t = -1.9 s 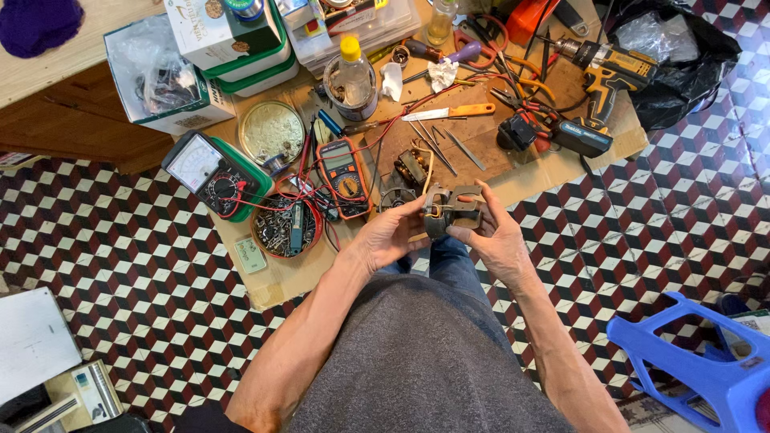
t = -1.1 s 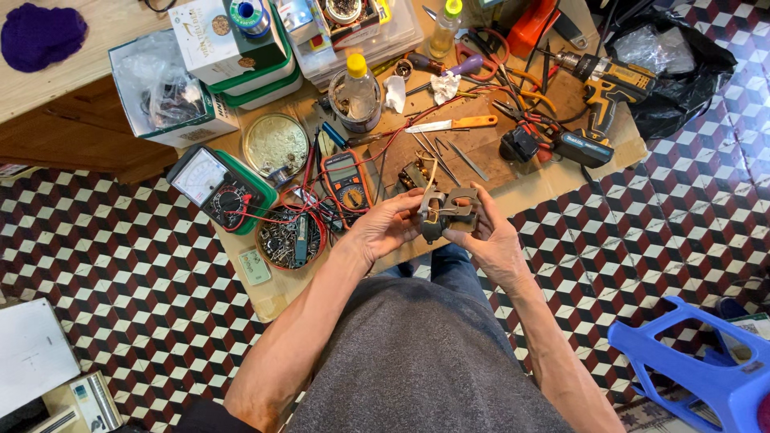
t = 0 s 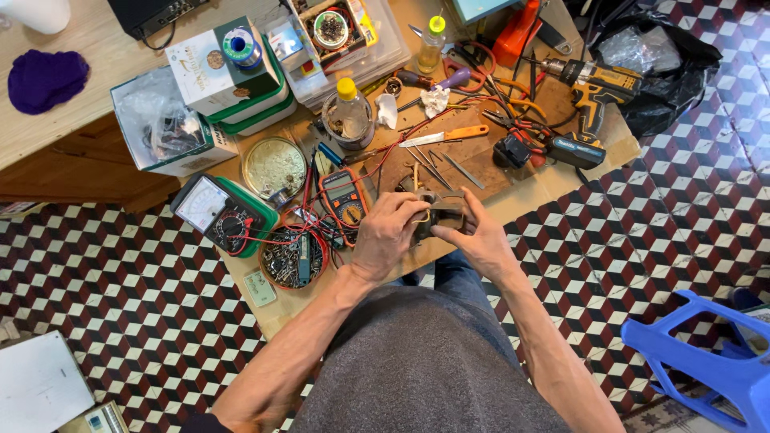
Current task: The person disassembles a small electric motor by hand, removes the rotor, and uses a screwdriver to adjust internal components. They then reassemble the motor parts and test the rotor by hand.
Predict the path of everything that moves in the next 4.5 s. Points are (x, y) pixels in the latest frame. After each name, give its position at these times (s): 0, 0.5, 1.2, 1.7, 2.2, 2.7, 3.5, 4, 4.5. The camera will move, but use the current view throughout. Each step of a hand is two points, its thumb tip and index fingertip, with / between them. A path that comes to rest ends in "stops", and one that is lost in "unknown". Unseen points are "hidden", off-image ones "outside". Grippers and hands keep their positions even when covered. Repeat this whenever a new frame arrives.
grey metal motor housing with bracket: (445, 214) (443, 209) (444, 186) (445, 170) (449, 165) (454, 167) (454, 133) (443, 136) (439, 140)
copper-wound motor stator with cream cord: (410, 186) (410, 186) (410, 186) (411, 189) (421, 185) (417, 182) (403, 136) (388, 140) (387, 150)
left hand: (423, 218)/(424, 206) (427, 210)/(426, 196) (397, 211)/(382, 180) (424, 212)/(402, 174) (436, 206)/(408, 172) (436, 196)/(401, 171) (426, 157)/(387, 129) (414, 162)/(375, 127) (406, 168)/(362, 121)
right hand: (438, 232)/(461, 188) (432, 215)/(455, 186) (443, 192)/(465, 168) (444, 182)/(464, 152) (452, 177)/(468, 145) (459, 181)/(469, 147) (462, 160)/(471, 107) (453, 172)/(479, 95) (447, 176)/(486, 94)

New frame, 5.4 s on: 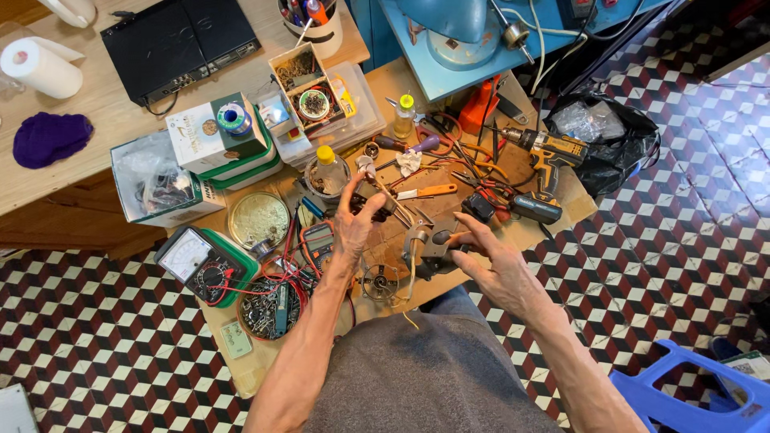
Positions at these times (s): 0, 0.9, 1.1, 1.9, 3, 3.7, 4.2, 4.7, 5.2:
grey metal motor housing with bracket: (431, 249) (507, 271) (491, 251) (463, 276) (461, 223) (464, 222) (464, 221) (449, 219) (435, 224)
copper-wound motor stator with cream cord: (369, 207) (392, 240) (395, 244) (379, 248) (386, 237) stops
left hand: (380, 200)/(364, 177) (405, 239)/(380, 215) (406, 248)/(383, 223) (387, 243)/(360, 228) (463, 252)/(433, 204) (469, 259)/(429, 194) (471, 256)/(438, 198) (425, 201)/(439, 188) (410, 200)/(436, 188)
right hand: (458, 258)/(460, 214) (535, 267)/(520, 262) (524, 253)/(512, 251) (488, 260)/(477, 268) (478, 233)/(477, 220) (493, 235)/(494, 215) (497, 231)/(496, 212) (465, 249)/(454, 224) (510, 221)/(503, 204)

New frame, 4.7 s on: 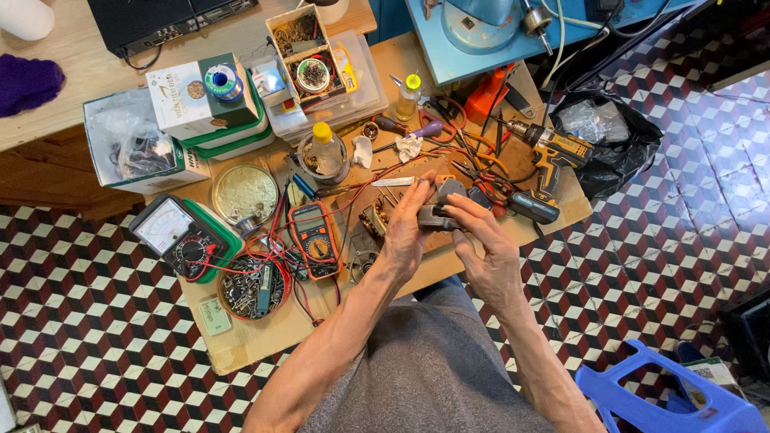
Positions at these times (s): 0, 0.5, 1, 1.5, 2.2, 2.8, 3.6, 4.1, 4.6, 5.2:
grey metal motor housing with bracket: (443, 204) (428, 209) (439, 230) (456, 207) (453, 201) (430, 188) (424, 197) (441, 191) (428, 187) (441, 179)
left hand: (420, 184)/(435, 172) (404, 181)/(431, 171) (430, 196)/(453, 183) (457, 235)/(446, 167) (448, 227)/(446, 179) (439, 213)/(390, 169) (421, 210)/(388, 200) (458, 220)/(411, 185) (459, 201)/(402, 183) (398, 191)/(413, 186)
right hand: (457, 236)/(449, 209) (505, 212)/(499, 194) (472, 216)/(432, 211) (490, 208)/(461, 195) (434, 219)/(447, 184) (427, 207)/(420, 182) (432, 182)/(420, 174) (454, 176)/(429, 160) (464, 160)/(449, 179) (478, 185)/(454, 148)

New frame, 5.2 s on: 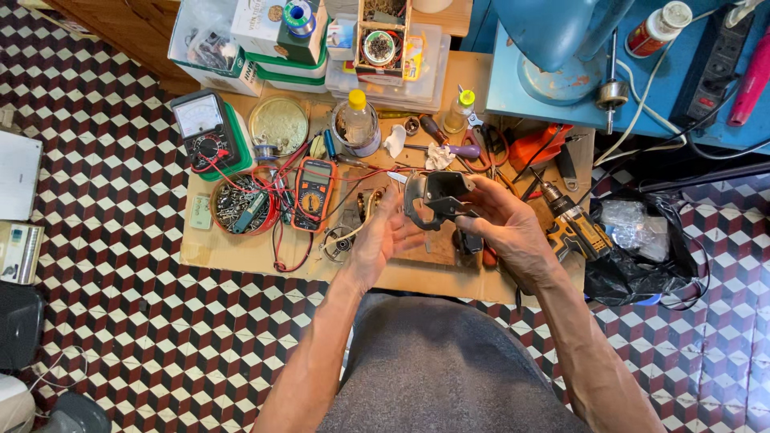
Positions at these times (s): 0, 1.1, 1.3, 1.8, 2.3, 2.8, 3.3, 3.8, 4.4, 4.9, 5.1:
grey metal motor housing with bracket: (438, 200) (449, 207) (445, 208) (448, 226) (411, 261) (399, 268) (398, 267) (396, 258) (389, 228) (382, 212) (377, 209)
left hand: (386, 189)/(415, 192) (423, 224)/(425, 177) (417, 222)/(428, 182) (359, 254)/(353, 239) (330, 256)/(326, 246) (351, 260)/(359, 258) (381, 243)/(392, 247) (375, 236)/(386, 235) (373, 209)/(383, 214) (362, 208)/(370, 210) (356, 216)/(359, 198)
right hand: (467, 224)/(469, 178) (444, 228)/(459, 183) (437, 232)/(452, 191) (445, 235)/(456, 206) (403, 275)/(419, 244) (382, 288)/(413, 257) (375, 282)/(419, 257) (376, 276)/(414, 242) (368, 247)/(408, 213) (363, 228)/(403, 192) (360, 225)/(398, 192)

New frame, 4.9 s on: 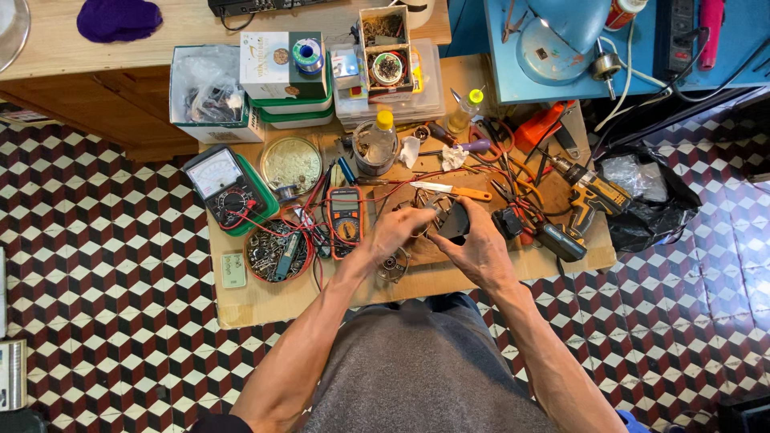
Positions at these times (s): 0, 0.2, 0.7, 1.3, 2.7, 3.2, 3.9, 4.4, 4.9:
grey metal motor housing with bracket: (449, 219) (443, 217) (437, 214) (460, 221) (488, 169) (513, 182) (523, 178) (535, 176) (518, 177)
copper-wound motor stator with cream cord: (407, 209) (407, 209) (407, 209) (407, 209) (441, 190) (462, 181) (458, 166) (468, 179) (467, 184)
left hand: (427, 220)/(427, 222) (420, 230)/(416, 213) (424, 228)/(418, 226) (392, 228)/(390, 235) (453, 203)/(433, 175) (443, 166)/(446, 162) (466, 159)/(454, 127) (449, 139)/(465, 133) (455, 138)/(454, 134)
right hand: (434, 238)/(464, 196) (431, 236)/(459, 196) (428, 232)/(453, 194) (447, 228)/(474, 208) (485, 197)/(502, 145) (506, 220)/(531, 149) (516, 217)/(548, 148) (528, 207)/(551, 143) (509, 216)/(538, 136)

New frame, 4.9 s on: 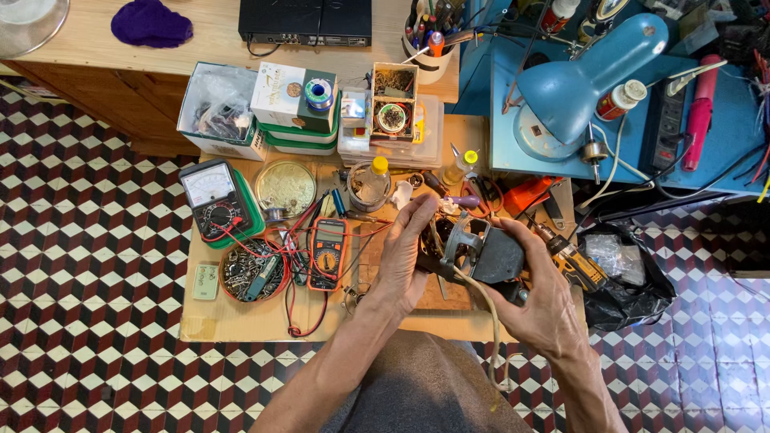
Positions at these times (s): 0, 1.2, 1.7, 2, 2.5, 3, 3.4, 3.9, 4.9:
grey metal motor housing with bracket: (485, 253) (473, 245) (485, 254) (525, 250) (509, 250) (498, 246) (519, 237) (527, 231) (491, 246)
copper-wound motor stator with cream cord: (437, 249) (433, 236) (441, 237) (446, 238) (454, 240) (456, 240) (458, 240) (464, 240) (450, 236)
left hand: (430, 205)/(432, 199) (412, 202)/(440, 203) (422, 199)/(459, 202) (418, 201)/(437, 194) (430, 194)/(438, 198) (452, 196)/(450, 197) (456, 199)/(464, 196) (460, 198)/(477, 197) (443, 183)/(470, 203)
right hand: (471, 290)/(508, 217) (492, 287)/(525, 235) (476, 304)/(513, 226) (504, 293)/(543, 244) (479, 294)/(547, 244) (491, 295)/(537, 221) (515, 282)/(559, 208) (524, 265)/(564, 217) (488, 274)/(524, 228)

